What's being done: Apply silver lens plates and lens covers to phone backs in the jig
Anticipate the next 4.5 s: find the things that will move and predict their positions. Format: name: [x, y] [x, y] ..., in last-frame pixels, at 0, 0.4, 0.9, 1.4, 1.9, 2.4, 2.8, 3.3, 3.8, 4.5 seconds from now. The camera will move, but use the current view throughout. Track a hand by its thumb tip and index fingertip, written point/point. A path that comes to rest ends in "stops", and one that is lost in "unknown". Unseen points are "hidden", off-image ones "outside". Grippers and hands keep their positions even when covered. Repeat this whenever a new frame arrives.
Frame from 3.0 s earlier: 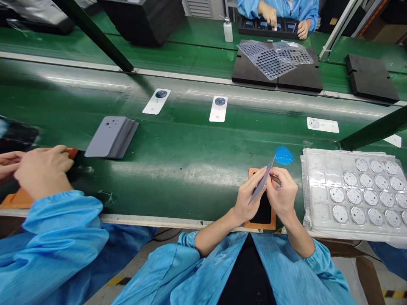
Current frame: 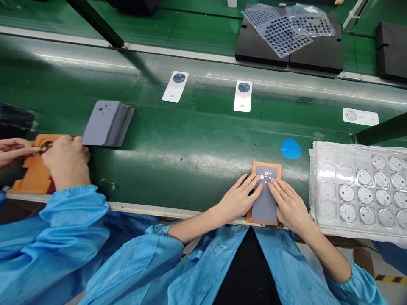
white and grey phone back cover: [265, 196] [265, 195] [284, 187] [301, 192] [332, 117] stops
white and grey phone back cover: [243, 96] [243, 96] [243, 96] [243, 96] [243, 96] [253, 96] [252, 113] [248, 169] [233, 145] [208, 151]
round silver lens plate: [346, 194] [346, 194] [346, 194] [346, 194] hidden hidden hidden hidden [347, 195] [265, 179]
left hand: [251, 198]/[261, 188] [252, 201]/[264, 187] [273, 195]/[272, 191] [275, 198]/[275, 200] [262, 154]/[259, 151] [256, 149]/[257, 153] [259, 149]/[260, 153] [242, 154]/[251, 153] [243, 152]/[238, 148] [225, 156]/[224, 153]
right hand: [280, 201]/[268, 184] [277, 200]/[269, 183] [294, 191]/[287, 185] [290, 196]/[293, 194] [290, 129]/[291, 134] [250, 112]/[267, 96] unknown

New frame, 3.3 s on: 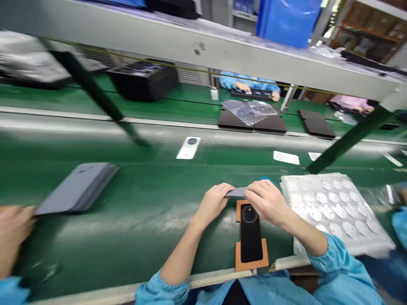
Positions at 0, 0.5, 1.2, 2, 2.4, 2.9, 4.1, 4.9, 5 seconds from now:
white and grey phone back cover: [238, 192] [221, 183] [205, 190] [241, 204] [243, 205] [244, 204] [223, 192] [257, 232] [258, 233]
round silver lens plate: hidden [319, 216] [251, 214] [251, 212] [251, 212] [251, 212] [251, 212] hidden hidden
round blue protective film: hidden hidden [221, 197] hidden hidden hidden [267, 184] stops
left hand: [229, 193]/[236, 191] [230, 191]/[226, 188] [217, 195]/[214, 194] [244, 206]/[247, 199] [245, 208]/[249, 200] [245, 207]/[249, 197] [223, 193]/[227, 188] [244, 227]/[254, 218] [244, 227]/[253, 218]
right hand: [251, 197]/[246, 197] [319, 219]/[319, 212] [252, 225]/[245, 217] [252, 199]/[250, 200] [254, 200]/[251, 200] [255, 199]/[252, 200] [275, 187]/[275, 190] [266, 224]/[254, 219] [265, 224]/[254, 219]

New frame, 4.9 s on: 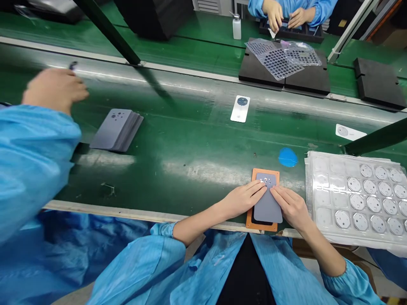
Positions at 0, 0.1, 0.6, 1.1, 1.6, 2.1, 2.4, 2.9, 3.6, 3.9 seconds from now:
white and grey phone back cover: [268, 198] [268, 198] [265, 201] [265, 200] [291, 186] [305, 141] [333, 133] stops
white and grey phone back cover: [240, 108] [240, 108] [240, 108] [240, 108] [240, 108] [240, 108] [240, 108] [250, 105] [276, 158] [269, 154]
round silver lens plate: hidden hidden hidden hidden [271, 193] [289, 151] [323, 129] stops
left hand: [256, 195]/[268, 189] [256, 195]/[266, 189] [255, 199]/[262, 191] [253, 202]/[260, 194] [263, 192]/[262, 193] [268, 170]/[263, 162] [255, 156]/[254, 158] [254, 155]/[254, 159] [255, 165]/[255, 163] [255, 162]/[250, 157]
right hand: [279, 198]/[268, 191] [278, 197]/[267, 190] [277, 198]/[266, 185] [277, 204]/[267, 190] [279, 199]/[276, 192] [296, 145]/[297, 141] [266, 134]/[269, 136] [248, 118]/[269, 108] [324, 191]/[319, 179] [342, 224]/[346, 215]

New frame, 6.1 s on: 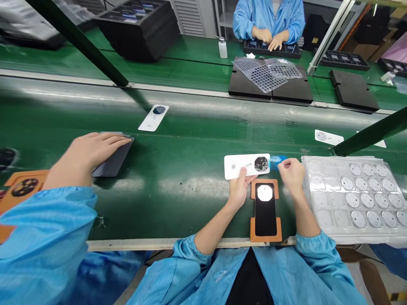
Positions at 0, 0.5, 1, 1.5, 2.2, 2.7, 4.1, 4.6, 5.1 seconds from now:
white and grey phone back cover: [247, 166] [264, 203] [270, 210] [267, 210] [292, 192] [342, 137] stops
white and grey phone back cover: [153, 118] [153, 118] [153, 118] [153, 118] [153, 118] [153, 118] [153, 118] [153, 118] [190, 114]
round silver lens plate: [265, 192] hidden hidden hidden [272, 201] [336, 136] stops
round silver lens plate: [347, 183] [347, 183] [347, 183] [347, 183] [347, 183] [347, 183] [263, 193] stops
round blue protective film: [276, 161] [284, 164] stops
left hand: [245, 167]/[248, 163] [259, 200]/[268, 189] [257, 204]/[264, 199] [253, 214]/[262, 201] [269, 199]/[265, 201] [261, 177]/[257, 167] [260, 186]/[263, 178] [240, 160]/[239, 153] [199, 114]/[192, 113]
right hand: [282, 167]/[280, 169] [282, 195]/[273, 185] [279, 202]/[269, 196] [279, 215]/[268, 197] [276, 200]/[276, 198] [281, 166]/[279, 165] [267, 201]/[260, 192] [270, 199]/[265, 196] [271, 198]/[266, 198]

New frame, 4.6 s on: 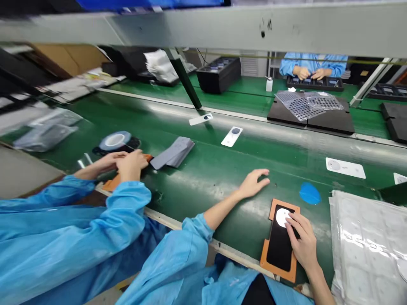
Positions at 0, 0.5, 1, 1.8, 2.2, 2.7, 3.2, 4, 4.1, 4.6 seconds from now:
white and grey phone back cover: [231, 136] [236, 135] [347, 235] [324, 220] [320, 220] [323, 222] [299, 199] [293, 236] [294, 235] [290, 236]
round blue protective film: hidden hidden [310, 215] [300, 205] [302, 201] [305, 197] [307, 194] stops
left hand: [265, 177]/[266, 170] [241, 133]/[236, 132] [297, 186]/[293, 185] [286, 201]/[288, 199] [288, 208]/[292, 206] [289, 211]/[295, 207] [273, 189]/[276, 186] [273, 233]/[287, 229] [272, 231]/[285, 227] [270, 228]/[283, 220]
right hand: [288, 225]/[284, 220] [290, 224]/[284, 223] [297, 209]/[301, 197] [306, 210]/[305, 208] [303, 208]/[298, 209] [304, 208]/[299, 208] [310, 202]/[308, 204] [297, 233]/[286, 222] [297, 232]/[287, 222] [297, 235]/[285, 218]

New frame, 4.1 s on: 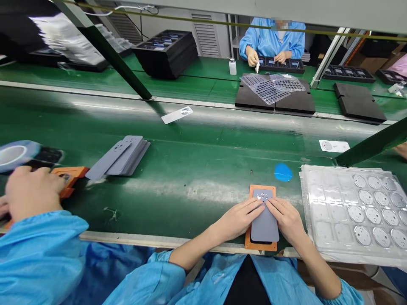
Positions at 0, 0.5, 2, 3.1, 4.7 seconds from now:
white and grey phone back cover: [264, 216] [263, 219] [263, 217] [293, 218] [307, 140]
round silver lens plate: hidden hidden hidden [262, 223] [302, 140]
left hand: [252, 216]/[264, 208] [250, 214]/[262, 203] [250, 229]/[259, 212] [272, 219]/[267, 220] [260, 197]/[262, 184]
right hand: [274, 210]/[265, 203] [275, 213]/[263, 200] [279, 227]/[264, 214] unknown

